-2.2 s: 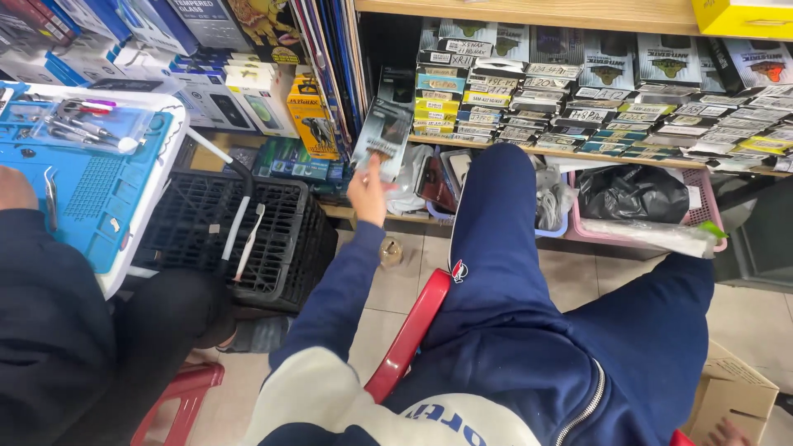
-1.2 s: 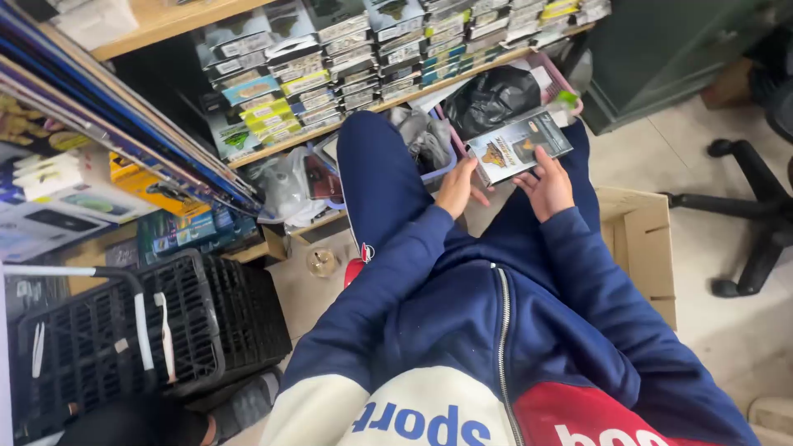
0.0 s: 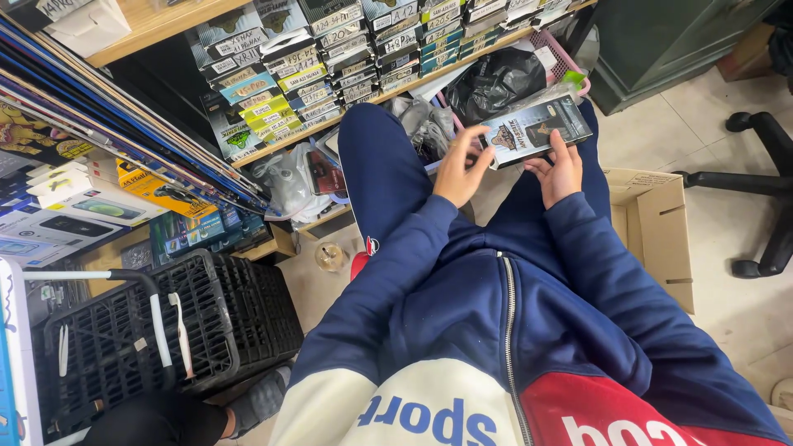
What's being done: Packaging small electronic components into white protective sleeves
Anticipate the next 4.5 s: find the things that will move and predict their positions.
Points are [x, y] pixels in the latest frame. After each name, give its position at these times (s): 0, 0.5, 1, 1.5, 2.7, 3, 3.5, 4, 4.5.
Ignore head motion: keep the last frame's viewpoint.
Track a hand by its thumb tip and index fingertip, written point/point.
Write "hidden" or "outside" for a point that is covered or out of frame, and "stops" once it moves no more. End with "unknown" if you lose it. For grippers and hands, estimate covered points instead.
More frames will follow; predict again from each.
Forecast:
silver printed screen protector box: [535, 130] [521, 122] [503, 121] [506, 118] [551, 116] [632, 110] [672, 228] [632, 258] [630, 215]
white protective sleeves: hidden hidden hidden hidden [478, 150] [501, 132] [488, 162] [530, 193] [522, 192]
left hand: [494, 148]/[489, 128] [470, 140]/[484, 151] [469, 139]/[487, 153] [470, 139]/[483, 149] [474, 139]/[455, 147] [469, 140]/[461, 130] [477, 125]/[476, 137] [544, 189]/[549, 195] [541, 171]/[538, 181]
right hand: [553, 131]/[551, 134] [529, 138]/[566, 108] [511, 137]/[527, 126] [516, 135]/[552, 90] [574, 121]/[613, 99] [655, 119]/[694, 121] [678, 223]/[666, 223] [622, 258]/[613, 262] [673, 245]/[648, 246]

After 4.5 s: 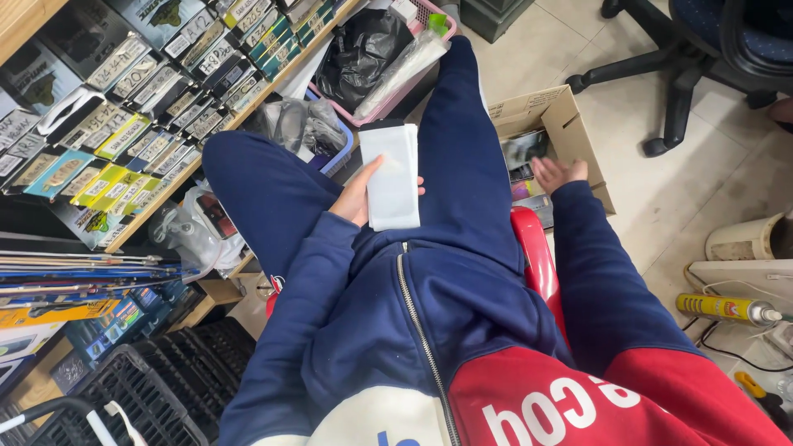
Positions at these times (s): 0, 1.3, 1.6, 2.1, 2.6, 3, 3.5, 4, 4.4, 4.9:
white protective sleeves: [392, 177] [381, 165] [387, 168] [380, 165] [380, 173] [380, 179] [380, 182] [378, 184] [377, 179] [370, 176]
black screen protector with gold logo: hidden [394, 112] [408, 102] [449, 77] [408, 108] [390, 114] [393, 114] [393, 115] [386, 111] [371, 107]
left hand: [396, 153]/[407, 158] [370, 146]/[373, 145] [385, 155]/[388, 156] [371, 148]/[378, 151] [373, 146]/[381, 145] [369, 146]/[374, 144] [372, 146]/[378, 147] [367, 149]/[378, 157] [364, 145]/[372, 146] [354, 141]/[362, 141]
right hand: [576, 156]/[559, 163] [405, 110]/[402, 113] [427, 96]/[422, 98] [476, 70]/[474, 70] [429, 87]/[424, 90] [404, 107]/[392, 81] [409, 97]/[413, 66] [406, 101]/[404, 70] [380, 129]/[371, 108] [372, 144]/[358, 132]

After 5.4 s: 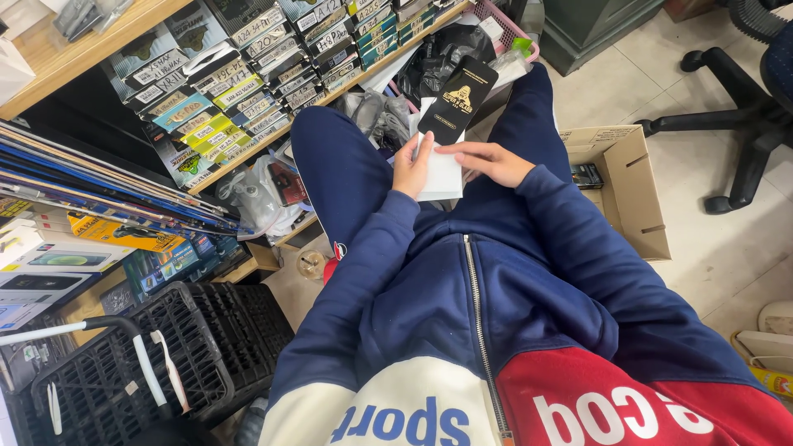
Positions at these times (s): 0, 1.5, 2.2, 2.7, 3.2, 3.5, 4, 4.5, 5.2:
white protective sleeves: [441, 171] [452, 180] [446, 178] [441, 178] [437, 178] [437, 178] [435, 177] [443, 182] [449, 185]
black screen protector with gold logo: [457, 100] [483, 119] [475, 112] [472, 117] [473, 111] [469, 104] [469, 103] [482, 117] [483, 121]
left hand: [431, 138]/[433, 134] [451, 144]/[453, 160] [442, 142]/[447, 143] [437, 147]/[438, 147] [440, 143]/[443, 146] [434, 141]/[438, 145] [437, 140]/[439, 144] [449, 145]/[451, 147] [453, 144]/[457, 148]
right hand: [454, 155]/[439, 146] [501, 107]/[508, 76] [464, 134]/[462, 108] [479, 117]/[484, 91] [475, 124]/[476, 92] [461, 143]/[445, 139] [458, 158]/[443, 146] [495, 110]/[507, 79] [469, 132]/[469, 105]

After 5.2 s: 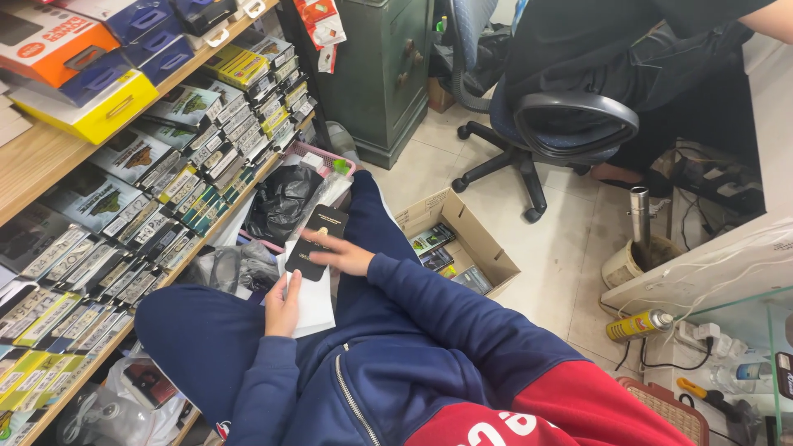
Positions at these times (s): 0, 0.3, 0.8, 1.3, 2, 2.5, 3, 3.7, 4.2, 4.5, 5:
black screen protector with gold logo: [317, 240] [317, 237] [313, 238] [312, 240] [300, 239] [296, 234] [312, 236] [316, 238] [324, 242] [318, 239] [314, 239]
left hand: [300, 269]/[307, 270] [300, 271]/[306, 267] [297, 271]/[304, 265] [296, 269]/[300, 263] [287, 269]/[292, 266] [290, 268]/[291, 265] [297, 270]/[303, 269] [299, 272]/[303, 267] [308, 273]/[314, 270] [303, 273]/[308, 269] [299, 269]/[303, 266]
right hand: [309, 254]/[301, 232] [307, 258]/[294, 248] [304, 280]/[287, 263] [322, 237]/[319, 210] [311, 246]/[300, 224] [311, 245]/[300, 251] [305, 265]/[289, 249] [306, 267]/[292, 246] [328, 226]/[328, 201] [305, 280]/[289, 266] [315, 242]/[310, 215]

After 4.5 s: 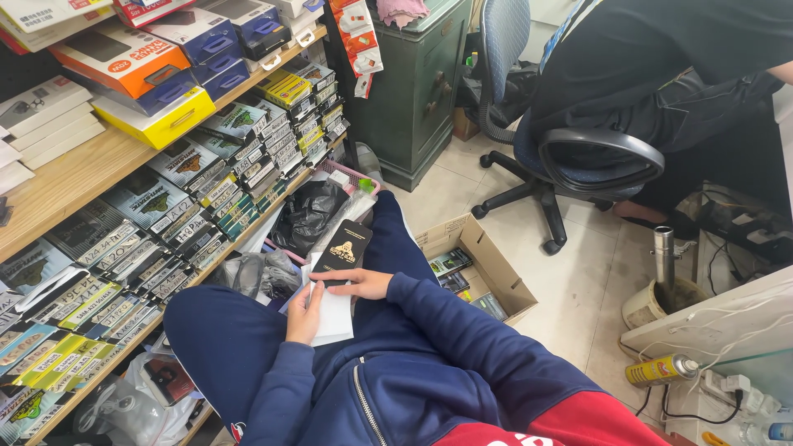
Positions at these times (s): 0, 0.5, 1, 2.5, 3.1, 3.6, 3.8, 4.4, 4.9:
right hand: [326, 290]/[312, 275] [338, 255]/[336, 229] [346, 246]/[346, 222] [350, 240]/[354, 216] [340, 249]/[336, 230] [325, 285]/[311, 274] [341, 250]/[338, 230] [345, 245]/[345, 242] [347, 245]/[346, 244]

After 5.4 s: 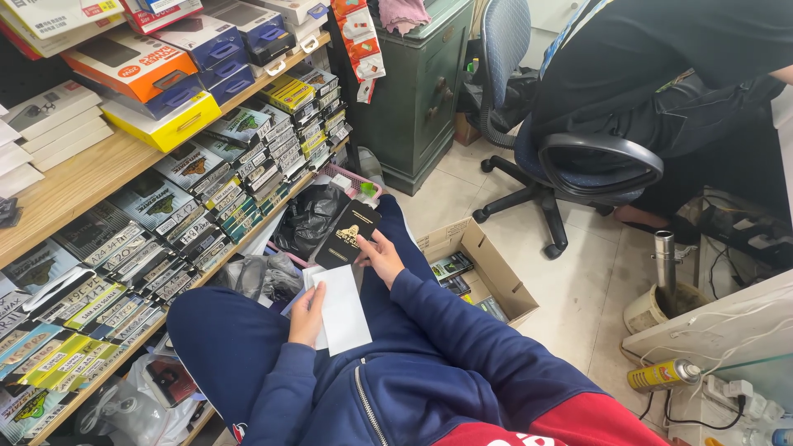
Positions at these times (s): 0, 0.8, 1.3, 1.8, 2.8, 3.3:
black screen protector with gold logo: [348, 235] [349, 239] [346, 238] [358, 227] [340, 257] [328, 265]
right hand: [355, 236]/[354, 228] [354, 235]/[352, 226] [355, 236]/[354, 225] [365, 229]/[364, 223] [348, 257]/[351, 225] [337, 277]/[337, 264]

